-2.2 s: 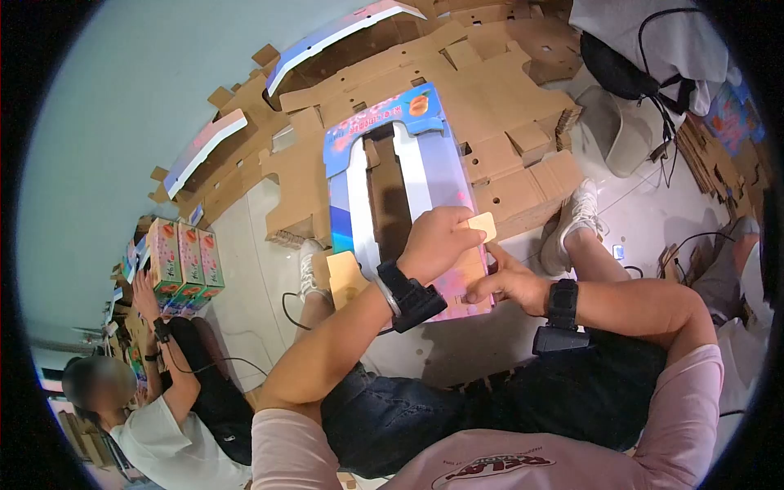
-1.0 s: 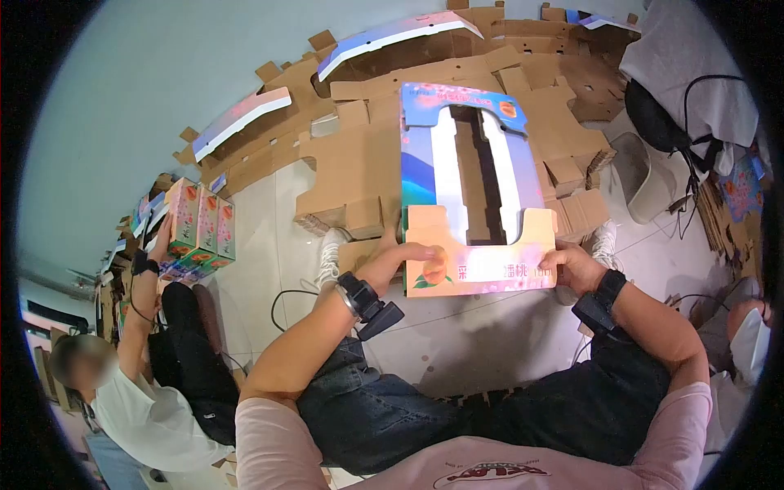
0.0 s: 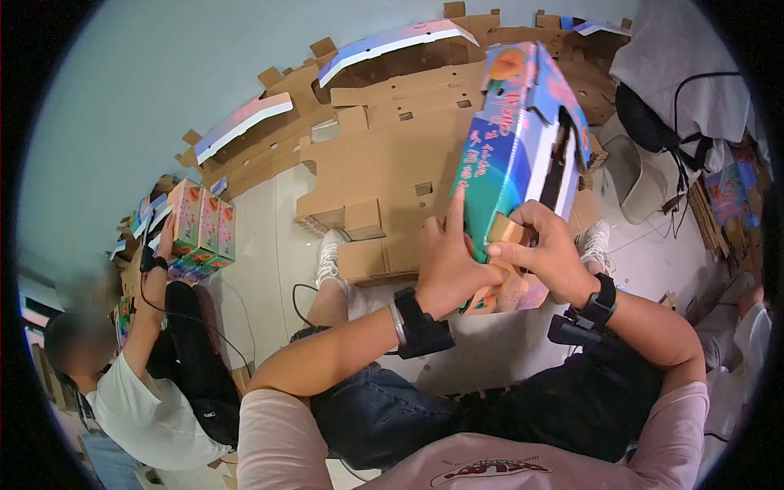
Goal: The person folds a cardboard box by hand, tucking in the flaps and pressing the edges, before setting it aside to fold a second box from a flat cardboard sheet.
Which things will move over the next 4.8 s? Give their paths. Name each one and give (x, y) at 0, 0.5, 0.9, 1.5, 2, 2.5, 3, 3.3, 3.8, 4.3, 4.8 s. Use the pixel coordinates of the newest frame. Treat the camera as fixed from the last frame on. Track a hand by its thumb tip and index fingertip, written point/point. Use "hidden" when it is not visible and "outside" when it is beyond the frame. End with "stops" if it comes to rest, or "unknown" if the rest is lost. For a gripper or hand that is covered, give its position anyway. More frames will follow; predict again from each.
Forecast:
colorful peach-print cardboard box: (521, 171) (537, 174) (539, 179) (513, 192) (483, 171) (466, 186) (483, 196) (484, 221) (483, 226) stops
left hand: (497, 273)/(457, 189) (505, 280)/(476, 191) (504, 284)/(472, 192) (479, 255)/(469, 210) (445, 212)/(451, 203) (497, 243)/(492, 238) (402, 200)/(391, 180) (409, 227)/(375, 182) (416, 240)/(395, 177) (417, 237)/(395, 191) (418, 233)/(393, 194)
right hand: (497, 247)/(509, 234) (512, 254)/(537, 251) (518, 268)/(535, 260) (525, 259)/(529, 221) (504, 283)/(497, 283) (517, 244)/(505, 249) (578, 234)/(561, 222) (593, 240)/(573, 226) (570, 214)/(570, 196) (564, 233)/(568, 193) (572, 233)/(582, 189)

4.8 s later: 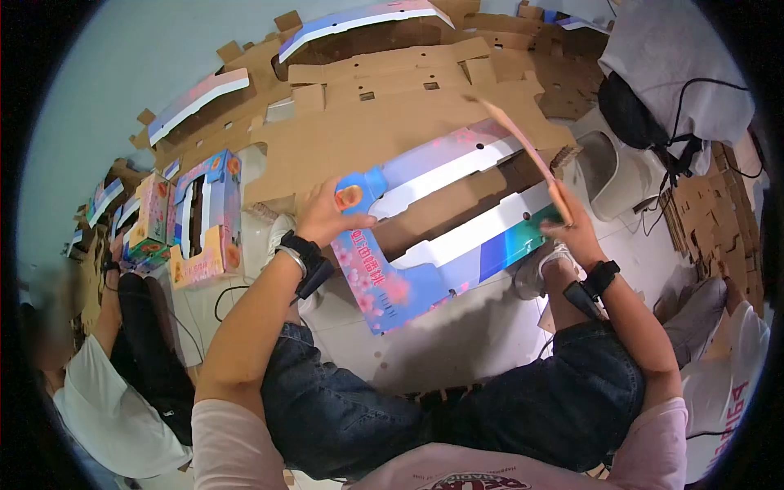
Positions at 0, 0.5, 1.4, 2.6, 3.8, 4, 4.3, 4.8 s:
colorful peach-print cardboard box: (446, 220) (446, 219) (445, 199) (422, 175) (381, 172) (383, 172) (383, 174) (402, 181)
left hand: (370, 221)/(344, 178) (369, 223)/(343, 180) (390, 249)/(352, 206) (362, 234)/(345, 187) (470, 242)/(458, 213) (468, 242)/(459, 218) (473, 247)/(461, 206) (369, 214)/(320, 162)
right hand: (544, 227)/(557, 180) (572, 184)/(558, 196) (510, 218)/(498, 220) (501, 263)/(488, 212) (454, 302)/(454, 231) (453, 300)/(454, 231) (458, 296)/(452, 230) (494, 236)/(470, 221)

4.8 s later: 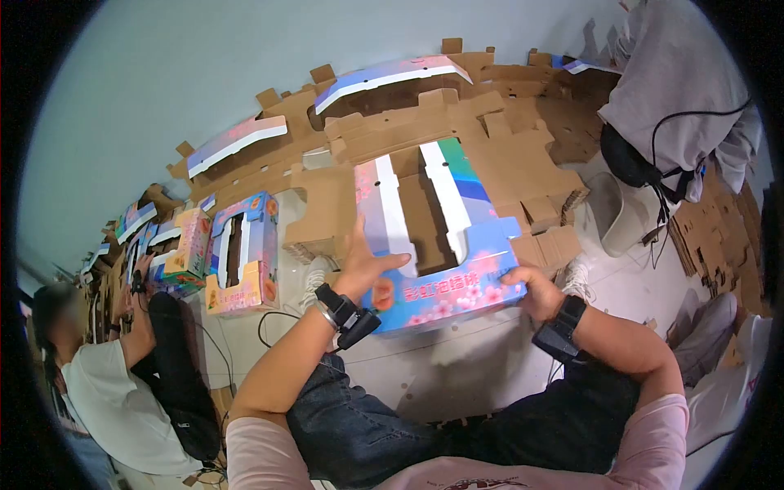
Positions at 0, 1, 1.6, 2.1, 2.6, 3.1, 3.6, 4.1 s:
left hand: (404, 259)/(364, 214) (396, 277)/(394, 253) (400, 273)/(413, 280) (397, 277)/(402, 265) (395, 273)/(395, 257) (398, 277)/(398, 261) (399, 277)/(394, 257) (405, 276)/(397, 254)
right hand: (505, 275)/(486, 264) (525, 262)/(506, 257) (522, 260)/(508, 259) (521, 262)/(509, 261) (517, 263)/(508, 265) (517, 263)/(507, 266) (516, 264)/(507, 268) (512, 264)/(504, 263)

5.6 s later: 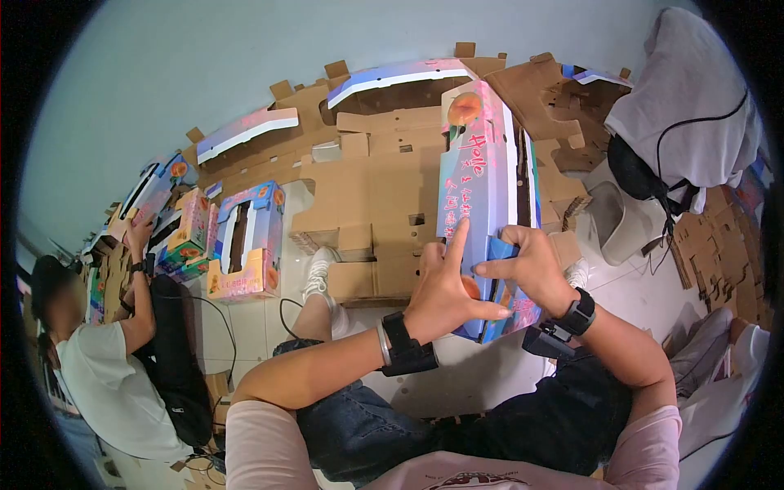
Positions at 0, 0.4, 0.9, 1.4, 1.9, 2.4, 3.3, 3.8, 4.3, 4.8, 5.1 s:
colorful peach-print cardboard box: (490, 208) (490, 209) (485, 211) (486, 211) (476, 226) (471, 237) stops
left hand: (501, 314)/(459, 221) (502, 314)/(458, 217) (499, 314)/(448, 218) (498, 314)/(454, 217) (472, 287)/(426, 224) (459, 284)/(407, 235) (462, 284)/(411, 240) (453, 286)/(403, 236) (454, 288)/(406, 240) (447, 279)/(424, 251) (447, 269)/(417, 237)
right hand: (482, 270)/(498, 262) (484, 269)/(505, 263) (481, 292)/(492, 262) (492, 286)/(501, 268) (477, 296)/(488, 278) (515, 244)/(511, 213) (517, 290)/(517, 276) (520, 290)/(519, 273) (495, 300)/(485, 282) (478, 307)/(465, 281) (471, 331)/(459, 308)

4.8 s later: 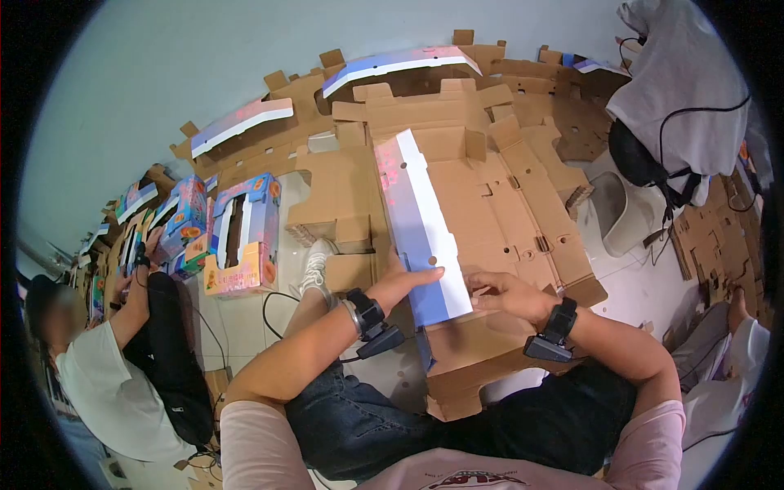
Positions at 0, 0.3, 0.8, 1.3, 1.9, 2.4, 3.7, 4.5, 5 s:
colorful peach-print cardboard box: (469, 233) (469, 234) (467, 234) (465, 234) (462, 232) (447, 222) (431, 182) (443, 178) (443, 171)
left hand: (440, 274)/(418, 244) (440, 265)/(410, 231) (436, 268)/(386, 224) (429, 269)/(383, 226) (402, 266)/(379, 226) (347, 255)/(349, 233) (337, 259)/(308, 230) (364, 303)/(369, 248) (367, 288)/(373, 245)
right hand: (472, 305)/(459, 276) (464, 328)/(453, 304) (464, 341)/(452, 318) (493, 297)/(486, 285) (569, 260)/(575, 255) (581, 232)/(589, 234) (548, 252)/(547, 247) (571, 245)/(569, 246) (574, 225)/(573, 223)

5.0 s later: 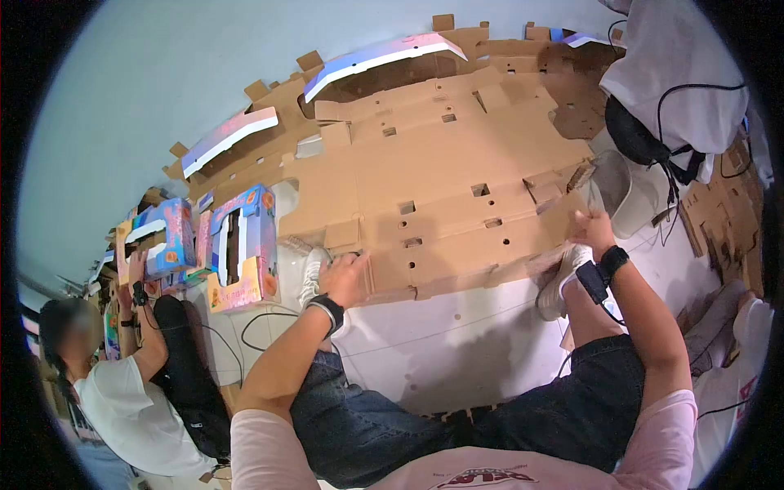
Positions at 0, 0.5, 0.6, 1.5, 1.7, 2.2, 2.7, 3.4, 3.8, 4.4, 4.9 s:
right hand: (576, 213)/(575, 210) (579, 233)/(587, 198) (571, 254)/(558, 217) (558, 266)/(553, 223) (557, 265)/(554, 222) (551, 218)/(563, 178) (532, 233)/(546, 202) (544, 274)/(543, 223) (536, 275)/(541, 223) (535, 276)/(536, 223) (531, 275)/(531, 224)

